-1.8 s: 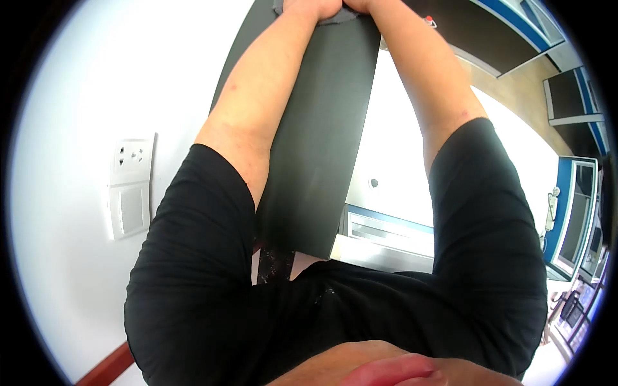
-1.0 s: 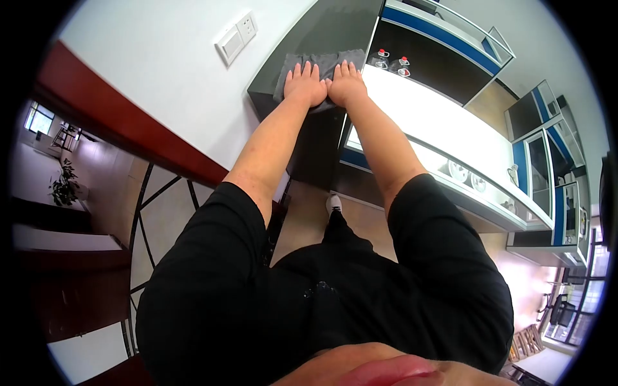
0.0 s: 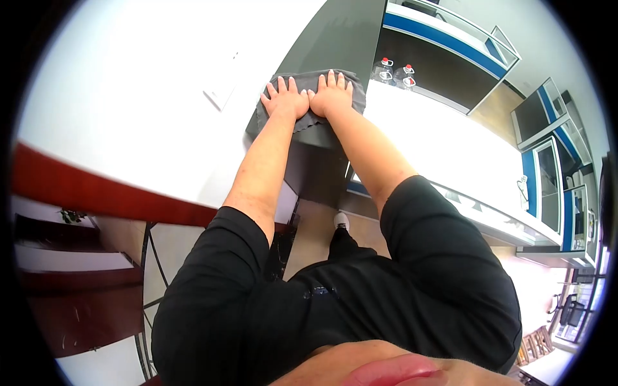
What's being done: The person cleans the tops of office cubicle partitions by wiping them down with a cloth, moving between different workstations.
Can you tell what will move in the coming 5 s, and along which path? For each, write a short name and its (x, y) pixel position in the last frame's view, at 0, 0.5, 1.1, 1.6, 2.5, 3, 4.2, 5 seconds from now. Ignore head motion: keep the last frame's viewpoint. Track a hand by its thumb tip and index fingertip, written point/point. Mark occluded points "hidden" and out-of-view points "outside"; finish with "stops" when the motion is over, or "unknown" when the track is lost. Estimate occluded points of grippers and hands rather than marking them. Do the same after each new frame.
gray cleaning cloth: (308, 96) (338, 45) (342, 24) (334, 40) (310, 103) (325, 56) (324, 30) (340, 48)
right hand: (311, 90)/(325, 74) (341, 43)/(349, 33) (342, 21)/(349, 16) (338, 44)/(343, 35) (315, 109)/(323, 92) (329, 57)/(332, 47) (323, 30)/(321, 23) (345, 50)/(363, 38)

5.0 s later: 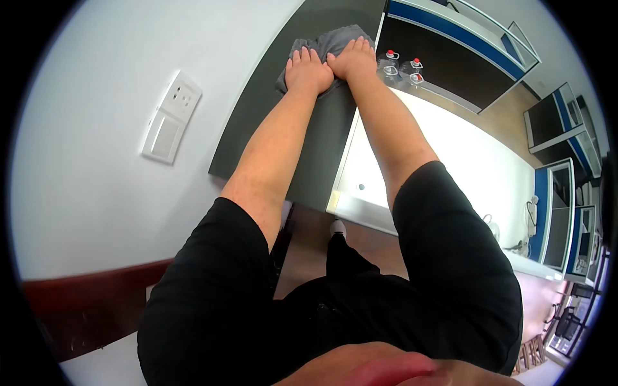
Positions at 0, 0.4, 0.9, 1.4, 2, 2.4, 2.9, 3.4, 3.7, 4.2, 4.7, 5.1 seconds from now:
gray cleaning cloth: (325, 52) (284, 134) (271, 139) (325, 54) (337, 19) (341, 19) (338, 20) (292, 23) (293, 18) (333, 28) (290, 98) (317, 229)
left hand: (326, 61)/(310, 48) (280, 148)/(263, 129) (267, 154)/(236, 145) (323, 57)/(301, 46) (337, 20)/(312, 12) (338, 17)/(317, 8) (333, 19)/(323, 15) (283, 27)/(281, 30) (292, 24)/(285, 25) (337, 36)/(323, 23) (294, 125)/(275, 112) (321, 236)/(322, 228)

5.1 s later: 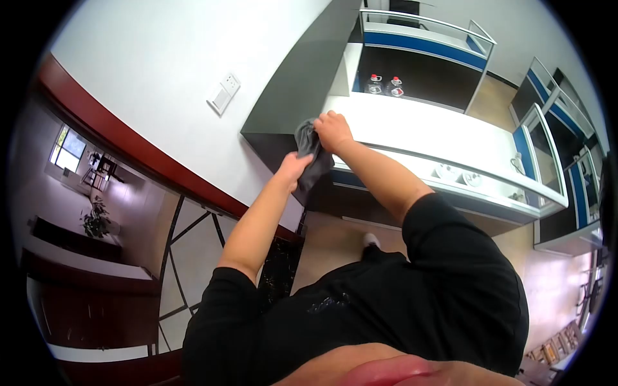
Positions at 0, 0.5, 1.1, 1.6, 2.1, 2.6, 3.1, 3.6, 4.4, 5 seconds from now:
gray cleaning cloth: (311, 152) (449, 276) (542, 299) (570, 271) (577, 231) (565, 175) (550, 129) (519, 96) (467, 67) (421, 45)
left hand: (314, 156)/(316, 155) (434, 276)/(431, 269) (551, 296)/(553, 294) (572, 270)/(572, 273) (580, 221)/(578, 219) (561, 166)/(558, 166) (543, 122)/(541, 122) (516, 96)/(514, 94) (468, 63)/(467, 64) (424, 51)/(424, 52)
right hand: (321, 131)/(321, 128) (467, 273)/(468, 274) (543, 300)/(542, 302) (564, 269)/(568, 268) (576, 241)/(577, 240) (569, 180)/(569, 180) (557, 135)/(557, 137) (525, 94)/(525, 95) (462, 59)/(462, 60) (414, 36)/(413, 37)

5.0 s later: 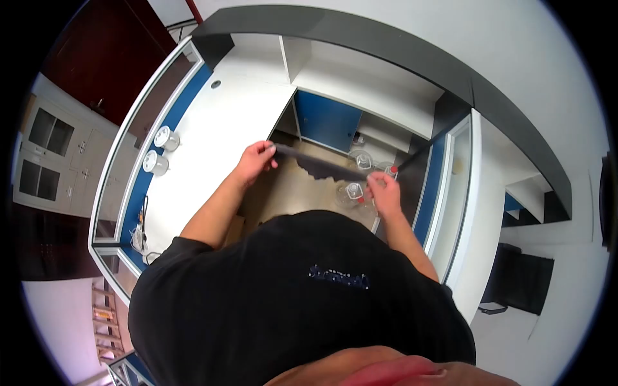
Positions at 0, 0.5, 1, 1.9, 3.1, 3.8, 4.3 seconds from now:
gray cleaning cloth: (322, 168) (319, 78) (315, 30) (422, 72) (328, 22) (461, 92) (450, 85)
left hand: (274, 148)/(277, 150) (276, 53)/(277, 54) (309, 27)/(309, 15) (418, 69)/(420, 58) (325, 15)/(327, 10) (463, 89)/(465, 79) (447, 80)/(450, 73)
right hand: (370, 176)/(371, 176) (371, 67)/(372, 69) (315, 28)/(325, 20) (421, 75)/(431, 72) (332, 18)/(339, 11) (463, 93)/(474, 94) (452, 87)/(464, 86)

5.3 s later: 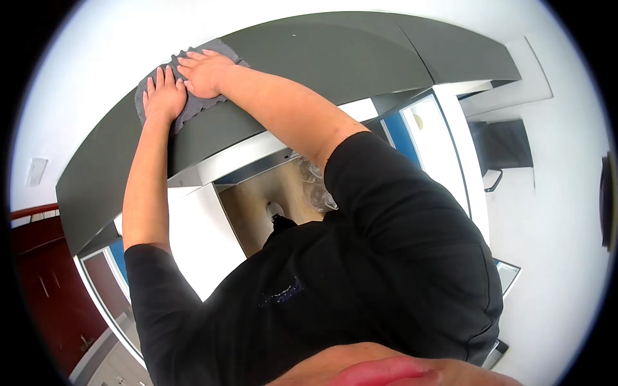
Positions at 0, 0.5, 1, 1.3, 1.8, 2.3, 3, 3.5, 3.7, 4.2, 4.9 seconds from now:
gray cleaning cloth: (185, 85) (366, 41) (426, 57) (424, 58) (412, 34) (408, 32) (353, 95) (393, 311) (383, 348) (377, 361) (408, 378)
left hand: (178, 79)/(167, 66) (364, 32)/(354, 14) (430, 61)/(422, 44) (427, 54)/(416, 37) (413, 28)/(408, 16) (411, 27)/(406, 15) (349, 85)/(361, 75) (399, 298)/(400, 295) (393, 336)/(393, 333) (390, 351)/(387, 351) (418, 380)/(418, 377)
right hand: (186, 83)/(182, 65) (375, 33)/(378, 20) (431, 56)/(438, 48) (427, 51)/(437, 44) (414, 25)/(418, 17) (407, 25)/(410, 17) (363, 92)/(370, 89) (385, 320)/(388, 317) (377, 357)/(372, 355) (375, 360)/(368, 363) (396, 379)/(393, 378)

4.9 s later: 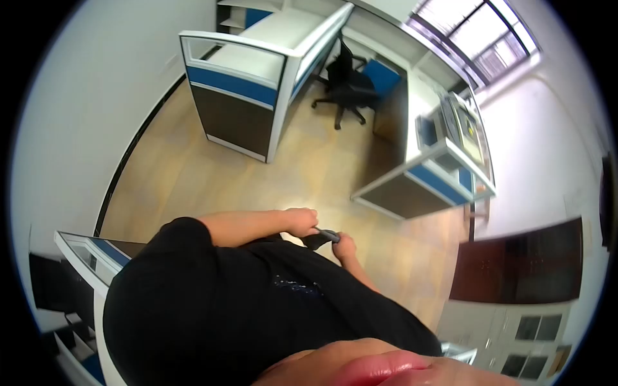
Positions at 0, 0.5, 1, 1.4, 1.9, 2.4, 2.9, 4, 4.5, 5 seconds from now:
gray cleaning cloth: (322, 237) (219, 146) (145, 141) (132, 122) (130, 79) (163, 52) (199, 26) outside outside outside
left hand: (315, 242)/(310, 235) (218, 144)/(210, 145) (136, 138)/(132, 143) (120, 126)/(116, 131) (122, 73)/(117, 77) (150, 56)/(149, 56) (185, 26)/(184, 26) outside outside outside
right hand: (333, 246)/(335, 245) (222, 155)/(218, 148) (154, 136)/(153, 132) (146, 117)/(148, 116) (147, 76)/(147, 77) (179, 42)/(182, 43) (215, 26)/(216, 27) outside outside outside

